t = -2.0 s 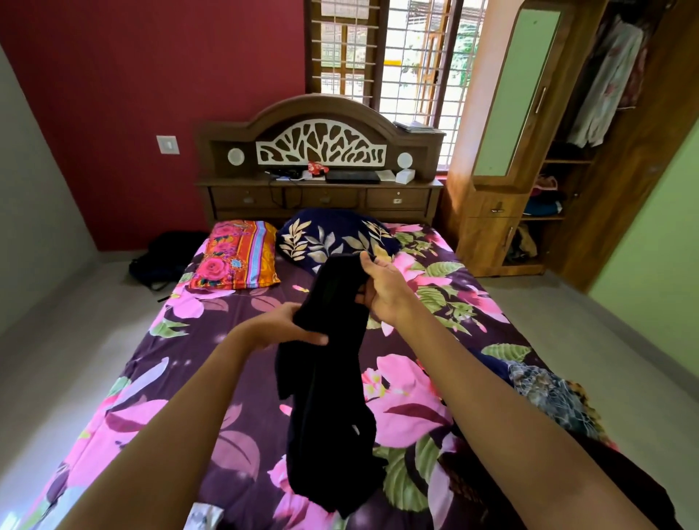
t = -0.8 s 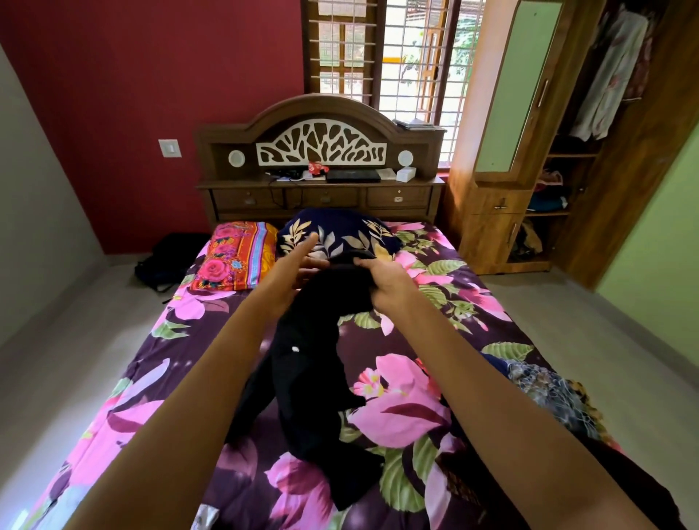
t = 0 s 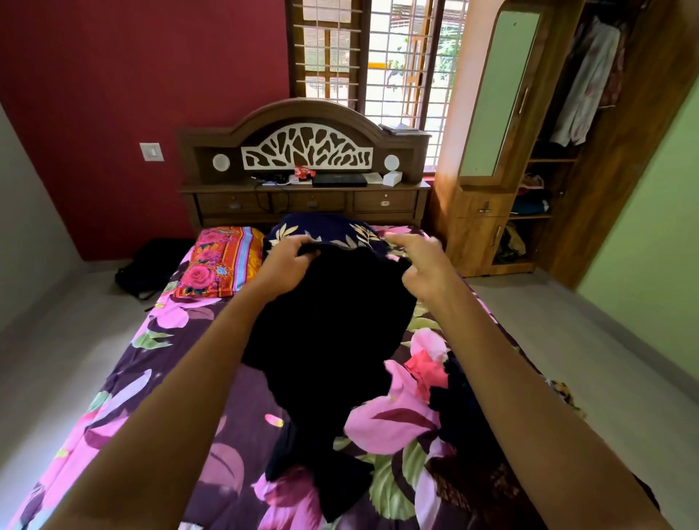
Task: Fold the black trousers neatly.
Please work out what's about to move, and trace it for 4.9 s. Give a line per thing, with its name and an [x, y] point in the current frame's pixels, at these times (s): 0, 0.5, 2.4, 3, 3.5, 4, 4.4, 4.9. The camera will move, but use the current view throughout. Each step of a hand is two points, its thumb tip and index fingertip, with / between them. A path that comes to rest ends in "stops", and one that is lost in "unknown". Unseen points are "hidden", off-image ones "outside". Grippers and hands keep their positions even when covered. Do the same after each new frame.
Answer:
black trousers: [325, 355] [314, 368] hidden [353, 316] [356, 326] [334, 318] [349, 319] [351, 329]
left hand: [316, 254]/[326, 253] [320, 282]/[326, 261] unknown
right hand: [378, 237]/[402, 236] [360, 283]/[351, 260] unknown

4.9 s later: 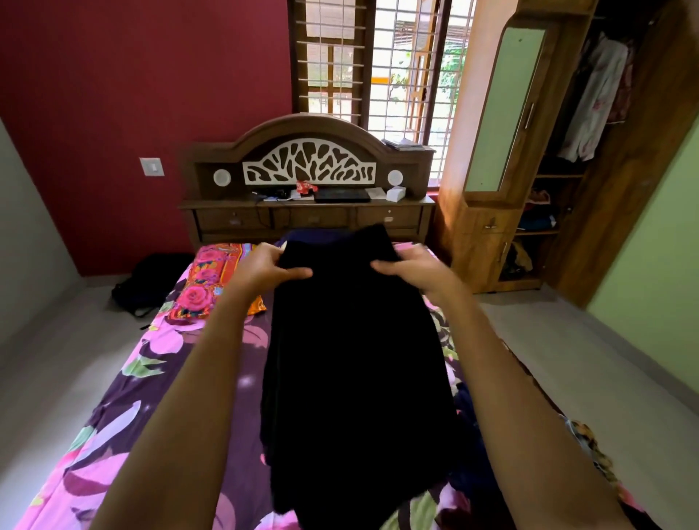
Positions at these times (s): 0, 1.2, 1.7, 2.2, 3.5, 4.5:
black trousers: [355, 382] [352, 445] [347, 450] [342, 220] [351, 485] [350, 501]
left hand: [316, 272]/[306, 267] [321, 429]/[319, 418] [321, 463]/[317, 460] [319, 167]/[313, 163] outside outside
right hand: [370, 262]/[373, 264] [387, 428]/[384, 421] [376, 448]/[378, 447] [375, 164]/[374, 151] outside outside

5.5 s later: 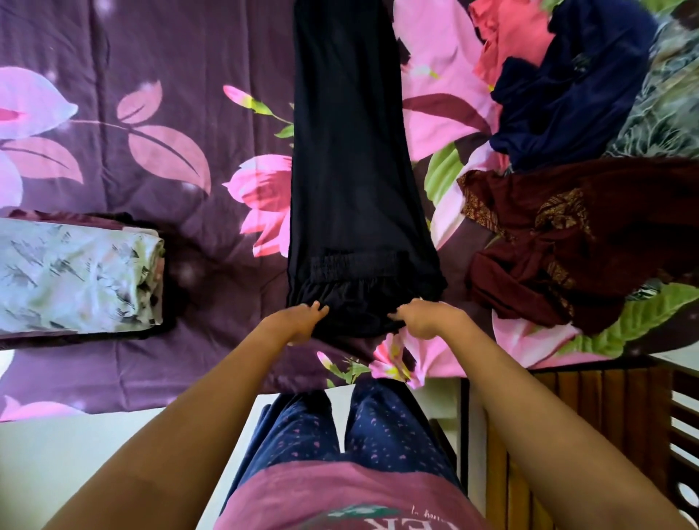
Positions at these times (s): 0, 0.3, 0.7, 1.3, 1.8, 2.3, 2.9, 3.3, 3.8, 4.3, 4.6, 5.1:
black trousers: [355, 180] [354, 239] [354, 212] [350, 217] [349, 211] [348, 204] [352, 249] [349, 247] [346, 250] [350, 257] [353, 259] [328, 257]
left hand: [298, 325]/[328, 303] [289, 368]/[307, 369] [294, 247]/[309, 221] [308, 311]/[325, 265] [301, 312]/[325, 268] [308, 306]/[329, 276] [304, 310]/[319, 303] [292, 242]/[297, 231] [290, 181]/[284, 163] [329, 272]/[326, 282] [332, 263]/[324, 276] [232, 275]/[204, 265]
right hand: [413, 321]/[391, 314] [422, 351]/[404, 353] [415, 244]/[401, 218] [412, 297]/[382, 259] [395, 318]/[385, 265] [403, 300]/[383, 278] [411, 298]/[398, 297] [404, 229]/[389, 229] [385, 174]/[377, 160] [337, 206]/[339, 156] [340, 211]/[350, 182] [279, 223]/[291, 203]

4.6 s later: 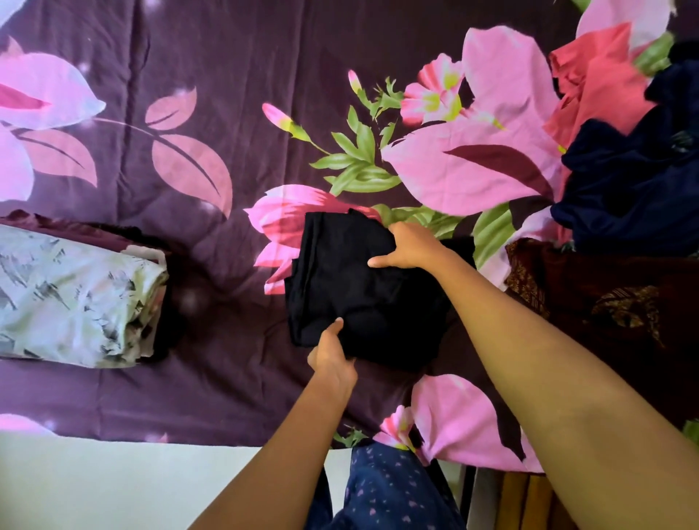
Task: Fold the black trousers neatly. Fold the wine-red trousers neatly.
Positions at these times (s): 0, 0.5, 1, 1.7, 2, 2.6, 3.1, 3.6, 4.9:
black trousers: [369, 290] [324, 300] [107, 254] [61, 262] [76, 229] stops
wine-red trousers: [617, 322] [617, 322] [617, 322] [617, 322] [617, 322] [617, 322] [617, 320] [581, 319] [535, 283]
left hand: [349, 320]/[337, 329] [234, 334]/[204, 315] outside [23, 308]/[15, 271] [207, 320]/[221, 252] [623, 421]/[619, 360] [648, 370]/[636, 338] [627, 340]/[622, 319] unknown
right hand: [368, 263]/[384, 229] [298, 285]/[315, 258] [14, 308]/[19, 275] [95, 321]/[108, 287] [296, 309]/[306, 263] [683, 431]/[683, 415] [685, 382]/[686, 369] [680, 340]/[672, 345] unknown

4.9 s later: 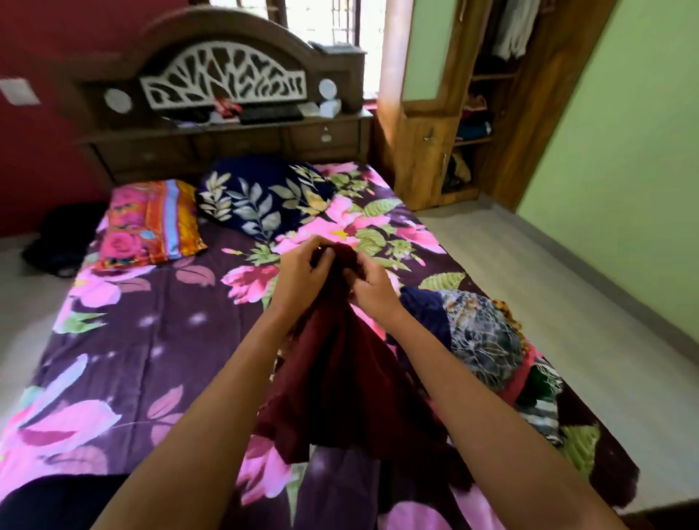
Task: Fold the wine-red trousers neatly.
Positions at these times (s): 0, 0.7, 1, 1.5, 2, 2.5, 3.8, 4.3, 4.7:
wine-red trousers: [344, 377] [229, 345] [231, 332] [290, 336] [274, 333] [246, 278] [221, 308] [264, 304] [272, 313]
left hand: [320, 249]/[323, 249] [141, 158]/[146, 156] [96, 140]/[96, 140] [210, 242]/[224, 240] [240, 267]/[244, 270] [153, 148]/[189, 166] [27, 133]/[90, 144] [100, 215]/[129, 225] [152, 256]/[158, 254]
right hand: [339, 269]/[332, 259] [228, 234]/[219, 210] [249, 256]/[254, 252] [257, 246]/[254, 226] [283, 184]/[268, 159] [295, 208]/[299, 221] [276, 209]/[266, 238] [312, 185]/[301, 185] [352, 178]/[347, 174]

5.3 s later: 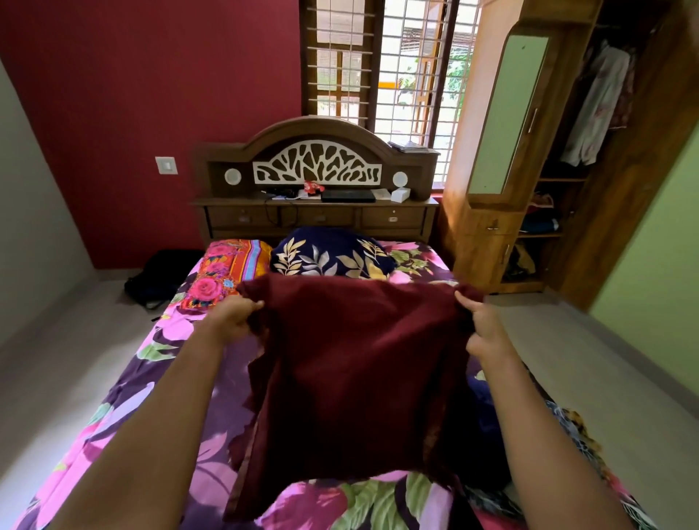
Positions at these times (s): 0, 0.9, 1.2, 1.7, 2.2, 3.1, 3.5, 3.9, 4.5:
wine-red trousers: [355, 382] [351, 372] [348, 409] [330, 370] [307, 380] [404, 403] [375, 404] [377, 397] [355, 367]
left hand: [265, 305]/[272, 304] [296, 217]/[312, 234] [360, 266]/[371, 263] [356, 274]/[352, 263] [285, 252]/[279, 258] [380, 316]/[378, 298] [338, 355]/[328, 348] [317, 333]/[313, 335] [306, 286]/[303, 302]
right hand: [448, 294]/[445, 293] [407, 243]/[390, 253] [358, 250]/[346, 257] [353, 303]/[347, 293] [366, 323]/[369, 319] [387, 302]/[385, 297] [391, 298]/[392, 293] [413, 291]/[417, 286] [430, 275]/[428, 263]

